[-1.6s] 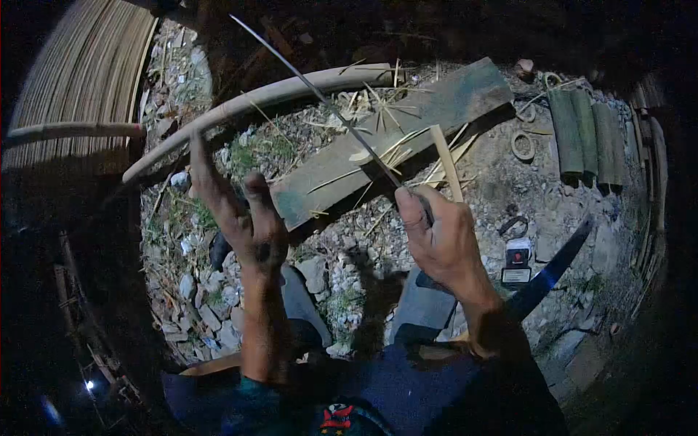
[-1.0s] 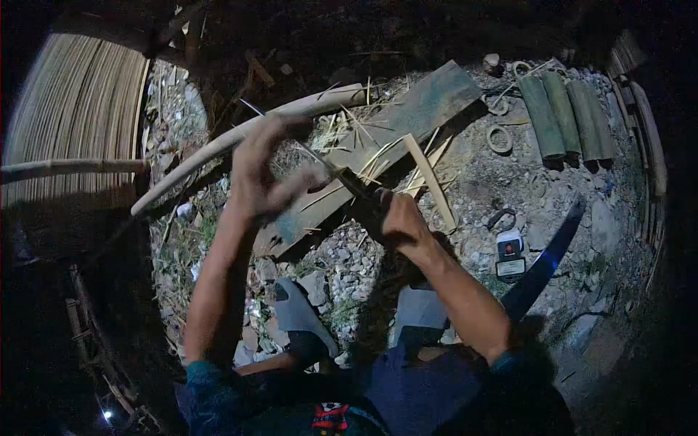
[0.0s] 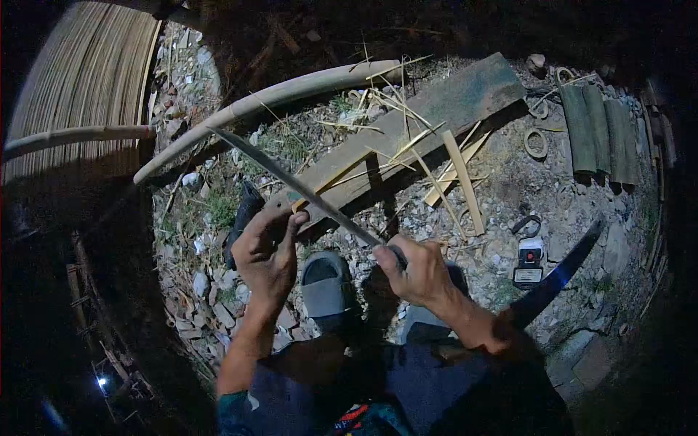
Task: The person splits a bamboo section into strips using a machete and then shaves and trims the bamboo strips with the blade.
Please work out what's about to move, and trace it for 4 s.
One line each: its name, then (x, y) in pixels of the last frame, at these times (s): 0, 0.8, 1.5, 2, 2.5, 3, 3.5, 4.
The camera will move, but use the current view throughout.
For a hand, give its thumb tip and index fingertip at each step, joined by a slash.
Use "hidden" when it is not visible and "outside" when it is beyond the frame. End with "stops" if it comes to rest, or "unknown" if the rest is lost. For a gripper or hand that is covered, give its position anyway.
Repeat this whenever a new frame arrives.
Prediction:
machete with a grey blade: (316, 201) (309, 198) (371, 180) (345, 200) (330, 201) (343, 199) (390, 188) (323, 214)
wide split bamboo strip: (330, 181) (331, 167) (323, 175) (326, 179) (332, 182) (334, 179) (332, 186) (341, 189)
left hand: (296, 216)/(292, 209) (302, 205)/(294, 202) (296, 207)/(289, 202) (295, 213)/(287, 200) (303, 220)/(295, 205) (297, 213)/(291, 207) (301, 216)/(296, 211) (309, 233)/(302, 226)
right hand: (378, 250)/(396, 256) (376, 249)/(402, 256) (414, 226)/(431, 237) (407, 243)/(430, 258) (392, 254)/(415, 264) (403, 240)/(422, 251) (425, 233)/(441, 243) (387, 266)/(415, 273)

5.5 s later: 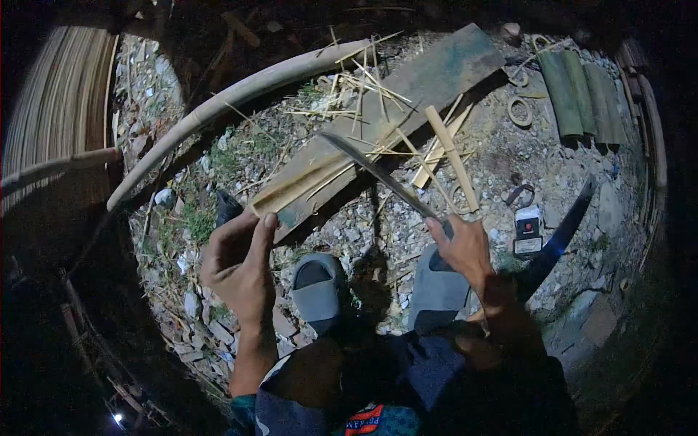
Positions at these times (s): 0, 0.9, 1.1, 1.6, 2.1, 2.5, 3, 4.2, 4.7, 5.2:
machete with a grey blade: (387, 181) (302, 229) (311, 221) (330, 202) (396, 177) (405, 178) (509, 176) (330, 188) (395, 187) (357, 161)
wide split bamboo strip: (302, 185) (319, 192) (323, 188) (316, 184) (309, 185) (179, 114) hidden hidden hidden hidden
pale split bamboo strip: (454, 157) (454, 157) (454, 157) (454, 157) (454, 157) (454, 157) (454, 157) (271, 158) (287, 140) (295, 182)
left hand: (266, 224)/(250, 212) (279, 235)/(234, 220) (277, 232)/(234, 219) (268, 223)/(228, 215) (258, 219)/(217, 209) (141, 182)/(107, 190) (424, 186)/(437, 175) (240, 175)/(253, 185) (304, 193)/(305, 165) (269, 214)/(265, 205)
right hand: (430, 221)/(449, 231) (394, 282)/(421, 277) (400, 273)/(424, 274) (401, 247)/(428, 252) (440, 222)/(457, 234) (445, 237)/(451, 238) (488, 247)/(494, 247) (383, 267)/(410, 260) (403, 248)/(421, 252) (404, 252)/(420, 252)

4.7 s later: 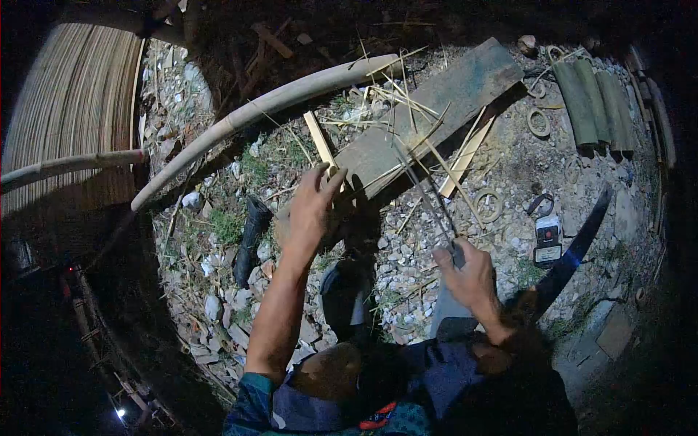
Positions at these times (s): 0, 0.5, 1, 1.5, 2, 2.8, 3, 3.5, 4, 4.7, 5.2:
machete with a grey blade: (425, 194) (392, 168) (327, 195) (320, 197) (336, 207) (333, 223) (332, 225) (359, 193) (408, 188) (343, 213) (365, 192)
pale split bamboo strip: (323, 147) (337, 184) (357, 173) (355, 172) (351, 176) (354, 184) (355, 183) (348, 182) (344, 179) (357, 190) (352, 191)
left hand: (339, 198)/(340, 171) (312, 213)/(309, 203) (323, 210)/(314, 202) (318, 208)/(311, 201) (297, 216)/(294, 207) (305, 224)/(305, 222) (309, 222)/(310, 228) (304, 215)/(308, 220) (301, 209)/(303, 210) (329, 230)/(323, 228) (319, 230)/(316, 228)
right hand: (433, 252)/(448, 257) (435, 253)/(448, 255) (407, 267)/(424, 272) (407, 258)/(423, 263) (405, 252)/(426, 251) (407, 269)/(431, 270) (411, 273)/(438, 274) (418, 238)/(437, 247) (450, 222)/(467, 230) (415, 265)/(442, 272) (418, 242)/(441, 249)

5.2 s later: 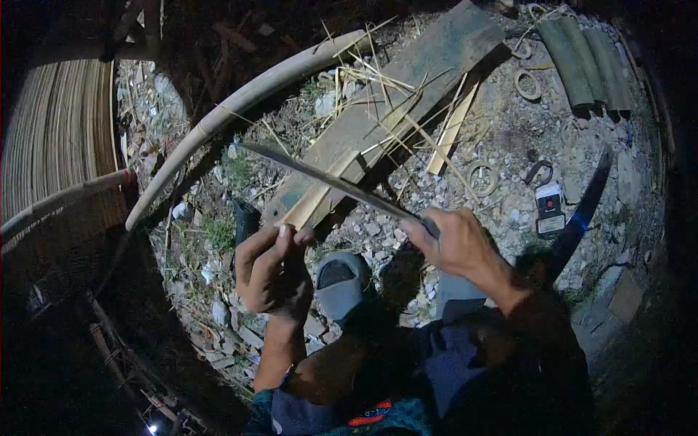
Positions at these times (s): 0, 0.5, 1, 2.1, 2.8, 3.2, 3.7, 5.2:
machete with a grey blade: (340, 185) (376, 183) (355, 203) (371, 184) (411, 183) (502, 200) (534, 161) (332, 194)
pale split bamboo strip: (321, 190) (316, 189) (326, 183) (323, 184) (226, 160) hidden hidden hidden
flat yellowish bamboo strip: (453, 130) (453, 130) (453, 130) (453, 130) (453, 130) (453, 130) (464, 118) (313, 162)
left hand: (292, 235)/(287, 235) (289, 228)/(284, 226) (286, 229)/(277, 223) (284, 228)/(278, 223) (181, 217)/(175, 214) (368, 185)/(371, 161) (435, 165)/(418, 150) (263, 193)/(260, 183)
right hand: (404, 233)/(432, 236) (432, 217)/(453, 221) (426, 246)/(453, 250) (435, 227)/(455, 236) (459, 231)/(476, 237) (501, 243)/(505, 244) (533, 235)/(517, 249) (415, 254)/(423, 254)

